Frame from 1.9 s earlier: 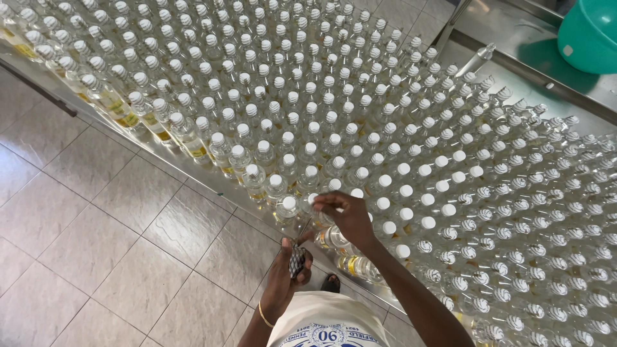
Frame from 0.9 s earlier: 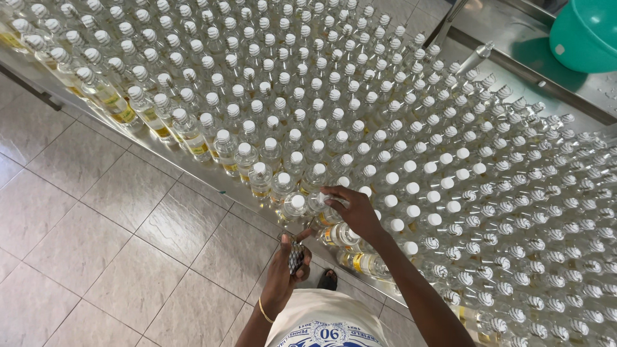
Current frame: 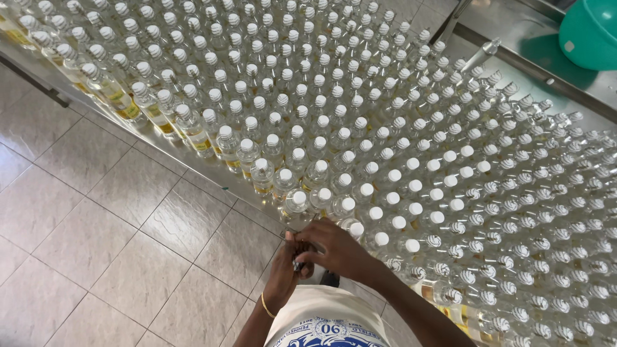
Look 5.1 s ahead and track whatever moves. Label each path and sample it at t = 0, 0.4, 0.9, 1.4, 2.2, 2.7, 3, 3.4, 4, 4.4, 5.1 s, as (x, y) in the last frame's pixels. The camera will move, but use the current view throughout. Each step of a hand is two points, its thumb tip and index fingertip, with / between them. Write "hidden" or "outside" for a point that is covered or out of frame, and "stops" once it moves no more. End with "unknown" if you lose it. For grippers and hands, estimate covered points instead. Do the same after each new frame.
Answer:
bundle of dark patterned plastic cap seals: (299, 260) (302, 264) (291, 255) (284, 253) (285, 249) (286, 251) (310, 267) (327, 262) (320, 249) (316, 248) (315, 251)
left hand: (287, 233)/(303, 262) (294, 239)/(317, 256) (278, 235)/(306, 229) (270, 234)/(299, 228) (273, 229)/(300, 225) (273, 231)/(303, 228) (305, 239)/(323, 270) (327, 237)/(336, 268) (314, 226)/(337, 226) (310, 225)/(333, 227) (309, 227)/(331, 228)
right hand: (296, 259)/(294, 245) (303, 252)/(300, 238) (296, 193)/(294, 190) (304, 195)/(299, 191) (302, 209)/(296, 197) (300, 225)/(297, 210) (310, 261)/(317, 250) (334, 250)/(336, 244) (351, 195)/(350, 191) (352, 208)/(347, 194) (351, 215)/(343, 199)

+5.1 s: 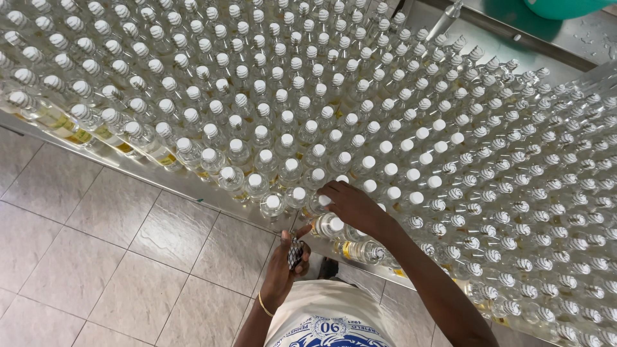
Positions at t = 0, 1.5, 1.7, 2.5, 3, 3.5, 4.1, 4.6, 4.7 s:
bundle of dark patterned plastic cap seals: (295, 254) (296, 256) (299, 254) (300, 252) (333, 261) (338, 255) (334, 254) (328, 254) (326, 254)
left hand: (285, 232)/(310, 227) (287, 234)/(311, 230) (291, 233)/(314, 229) (292, 230)/(316, 227) (327, 236)/(344, 265) (331, 234)/(352, 225) (323, 234)/(343, 224) (319, 234)/(340, 225) (317, 234)/(338, 225)
right hand: (329, 209)/(319, 194) (347, 180)/(344, 175) (350, 181)/(338, 171) (344, 202)/(338, 186) (338, 246)/(334, 238) (375, 171)/(369, 168) (373, 164)/(364, 152) (362, 170)/(354, 158) (360, 170)/(353, 159)

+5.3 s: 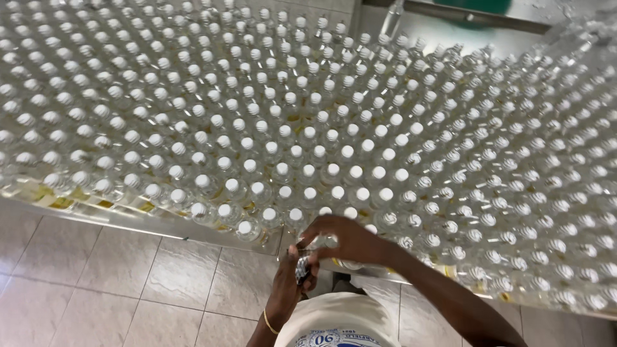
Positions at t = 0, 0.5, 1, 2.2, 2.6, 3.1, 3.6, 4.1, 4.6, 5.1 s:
bundle of dark patterned plastic cap seals: (302, 269) (330, 269) (359, 265) (332, 262) (327, 259) (322, 254) (342, 262) (354, 254) (352, 263) (357, 262)
left hand: (292, 245)/(316, 253) (321, 246)/(342, 257) (344, 247)/(366, 273) (319, 243)/(339, 228) (314, 240)/(337, 227) (309, 236)/(333, 224) (336, 234)/(355, 247) (343, 232)/(363, 244) (337, 246)/(356, 229) (342, 246)/(360, 231)
right hand: (310, 259)/(302, 244) (338, 246)/(331, 243) (365, 228)/(357, 230) (354, 149)/(349, 146) (347, 156)/(340, 140) (345, 176)/(337, 158) (344, 249)/(339, 237) (364, 233)/(360, 229) (374, 133)/(368, 128) (367, 152)/(369, 141)

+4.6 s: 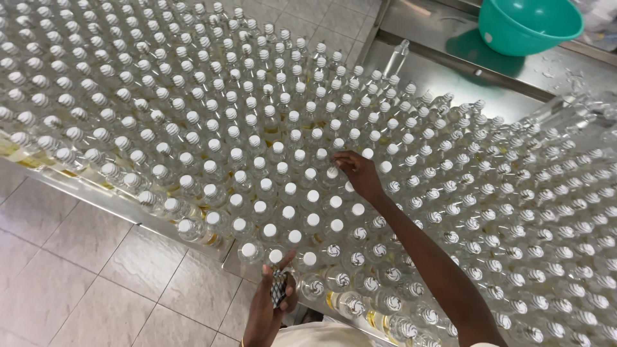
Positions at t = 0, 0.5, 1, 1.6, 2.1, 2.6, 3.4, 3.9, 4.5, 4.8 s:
bundle of dark patterned plastic cap seals: (278, 287) (284, 288) (275, 287) (270, 283) (299, 278) (308, 281) (285, 275) stops
left hand: (264, 266)/(294, 254) (272, 267)/(299, 256) (262, 265)/(292, 254) (259, 260)/(287, 250) (289, 255)/(313, 263) (302, 255)/(320, 275) (275, 253)/(300, 243) stops
right hand: (338, 162)/(334, 156) (329, 180)/(334, 169) (331, 179)/(327, 169) (331, 182)/(324, 167) (299, 278)/(294, 261) (313, 263)/(305, 254) (355, 152)/(350, 148) (350, 162)/(352, 154) (348, 166)/(345, 156) (351, 173)/(347, 149)

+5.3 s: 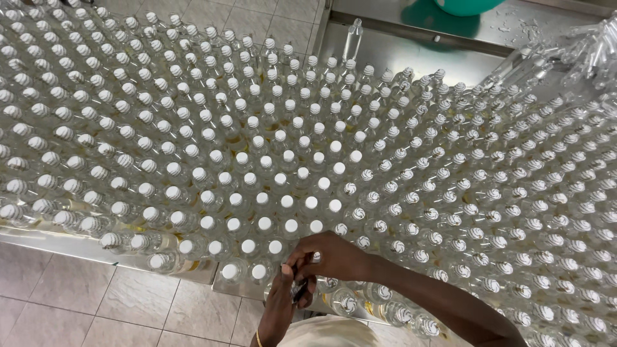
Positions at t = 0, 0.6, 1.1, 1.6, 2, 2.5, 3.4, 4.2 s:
bundle of dark patterned plastic cap seals: (298, 291) (287, 279) (274, 287) (278, 286) (274, 289) (296, 281) (291, 283) (285, 288)
left hand: (284, 264)/(308, 274) (274, 258)/(301, 243) (259, 268)/(286, 251) (263, 267)/(290, 252) (258, 270)/(286, 254) (279, 260)/(307, 274) (277, 263)/(304, 249) (271, 267)/(298, 253)
right hand: (296, 277)/(290, 267) (327, 182)/(323, 182) (343, 138)/(338, 135) (335, 151)/(335, 137) (333, 155)/(333, 138) (293, 283)/(287, 266) (359, 160)/(354, 150) (364, 157)/(356, 144)

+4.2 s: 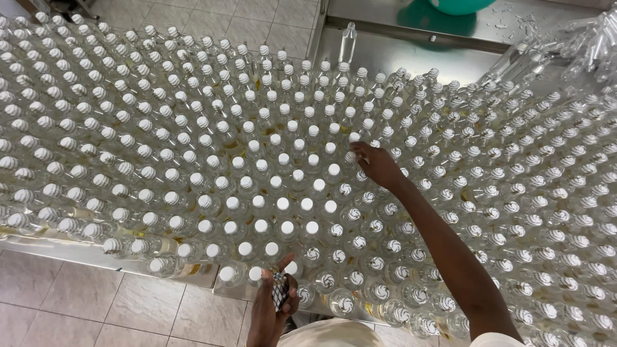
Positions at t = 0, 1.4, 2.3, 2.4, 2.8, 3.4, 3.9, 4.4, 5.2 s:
bundle of dark patterned plastic cap seals: (280, 290) (295, 298) (270, 296) (270, 297) (273, 295) (265, 300) (270, 297) (289, 301) (274, 295)
left hand: (264, 269)/(293, 255) (282, 271)/(312, 274) (253, 275)/(287, 259) (250, 276)/(286, 260) (257, 274)/(290, 259) (247, 281)/(281, 263) (250, 278)/(286, 261) (274, 276)/(302, 294) (260, 275)/(290, 261)
right hand: (358, 158)/(350, 146) (295, 282)/(286, 272) (336, 163)/(331, 155) (338, 165)/(333, 159) (335, 174)/(330, 152) (332, 174)/(332, 163) (313, 213)/(312, 195) (285, 286)/(280, 277) (318, 176)/(311, 168)

